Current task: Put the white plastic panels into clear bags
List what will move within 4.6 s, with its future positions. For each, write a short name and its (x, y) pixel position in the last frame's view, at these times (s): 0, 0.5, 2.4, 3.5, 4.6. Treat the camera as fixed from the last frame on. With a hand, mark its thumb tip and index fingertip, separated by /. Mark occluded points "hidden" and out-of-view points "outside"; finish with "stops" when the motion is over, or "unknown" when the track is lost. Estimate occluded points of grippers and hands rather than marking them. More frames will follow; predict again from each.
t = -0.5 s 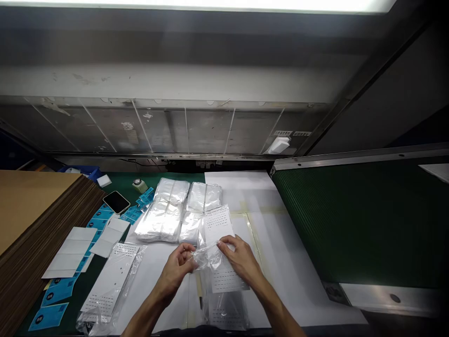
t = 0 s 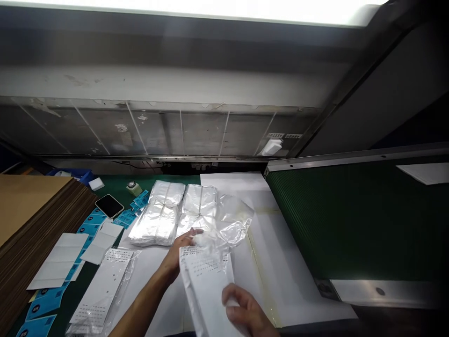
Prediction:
stack of white plastic panels: (210, 295) (200, 305) (173, 254) (220, 289) (229, 282)
clear plastic bag: (224, 225) (203, 242) (173, 265) (219, 286) (225, 281)
bagged white plastic panels: (231, 289) (231, 289) (231, 289) hidden (289, 279)
left hand: (197, 233)/(203, 232) (181, 251)/(194, 251) outside/(172, 305) (218, 266)/(213, 261) unknown
right hand: (232, 311)/(230, 304) (212, 305)/(223, 276) (179, 253)/(187, 231) (236, 263)/(234, 259) (238, 301)/(243, 275)

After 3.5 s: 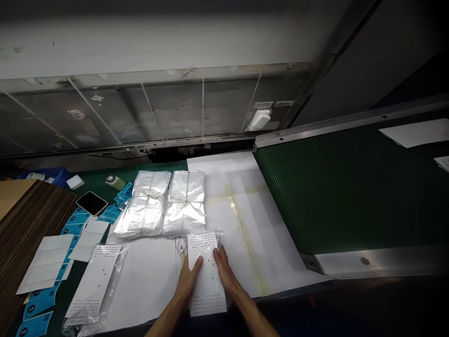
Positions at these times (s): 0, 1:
stack of white plastic panels: (206, 273) (214, 266)
clear plastic bag: (206, 270) (216, 265)
right hand: (221, 247)/(222, 241) (224, 282)/(231, 256)

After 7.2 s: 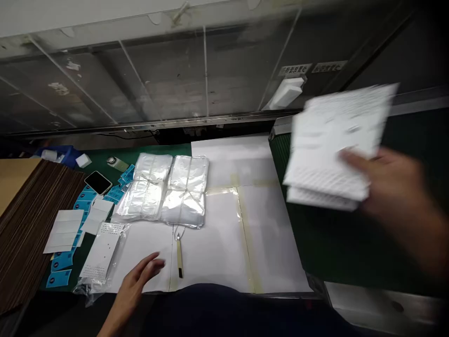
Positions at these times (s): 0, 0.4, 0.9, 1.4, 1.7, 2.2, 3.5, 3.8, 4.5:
stack of white plastic panels: (335, 148) (164, 264) outside (122, 290) (133, 297) (160, 292) (189, 240) (167, 247) (153, 325)
clear plastic bag: hidden hidden hidden hidden hidden hidden (166, 240) (161, 255) (205, 221)
left hand: (153, 261)/(159, 255) (154, 252)/(166, 233) (104, 266)/(130, 276) (98, 285)/(126, 256) (114, 269)/(139, 253) (148, 272)/(165, 261) (172, 228)/(173, 230) (160, 249)/(161, 257) (165, 239)/(180, 234)
right hand: (307, 170)/(306, 167) (168, 264)/(173, 250) (99, 326)/(71, 325) (144, 287)/(159, 275) (150, 281)/(155, 268) (166, 285)/(184, 261) (186, 247)/(190, 236) (170, 254)/(167, 255) outside

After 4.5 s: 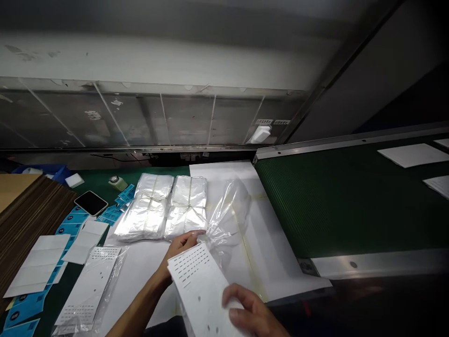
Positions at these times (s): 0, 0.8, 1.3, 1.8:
stack of white plastic panels: (205, 298) (204, 307) (200, 283) (196, 261)
clear plastic bag: (226, 217) (206, 244) (201, 256) (195, 271)
left hand: (197, 234)/(203, 233) (182, 281)/(187, 269) unknown
right hand: (237, 316)/(230, 308) (225, 284)/(225, 292) unknown

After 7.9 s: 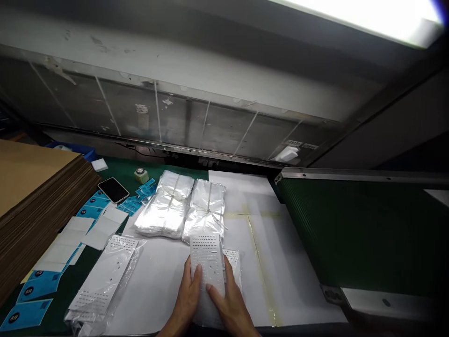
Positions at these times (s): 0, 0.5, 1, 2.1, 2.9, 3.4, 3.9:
stack of white plastic panels: (208, 279) (257, 291) (244, 274) (266, 280) (210, 310) (184, 324) (192, 275)
clear plastic bag: hidden (206, 223) (207, 225) (220, 253) (212, 261) (188, 329) (197, 294)
left hand: (200, 266)/(199, 255) (217, 239)/(214, 234) (212, 228)/(210, 228) (209, 239)/(213, 238) (194, 280)/(199, 268) unknown
right hand: (214, 283)/(223, 253) (268, 283)/(274, 269) (248, 272)/(242, 266) (272, 275)/(264, 267) (231, 284)/(231, 283) (245, 307)/outside (197, 245)/(192, 242)

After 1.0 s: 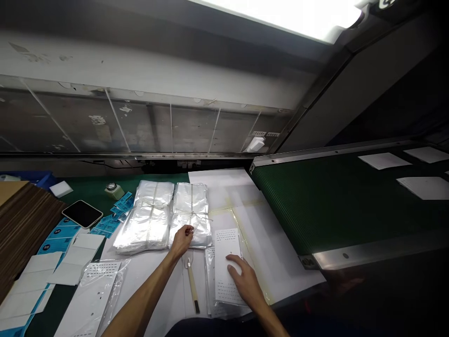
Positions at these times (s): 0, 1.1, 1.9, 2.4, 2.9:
stack of white plastic panels: (229, 266) (242, 267) (196, 313) outside (174, 284)
clear plastic bag: (191, 227) (203, 253) (196, 262) outside (179, 301)
left hand: (195, 229)/(195, 230) (188, 242)/(193, 239) (177, 288)/(183, 273) unknown
right hand: (232, 263)/(227, 259) (245, 261)/(241, 256) (214, 280)/(215, 280) (224, 300)/(218, 336) (175, 251)/(173, 249)

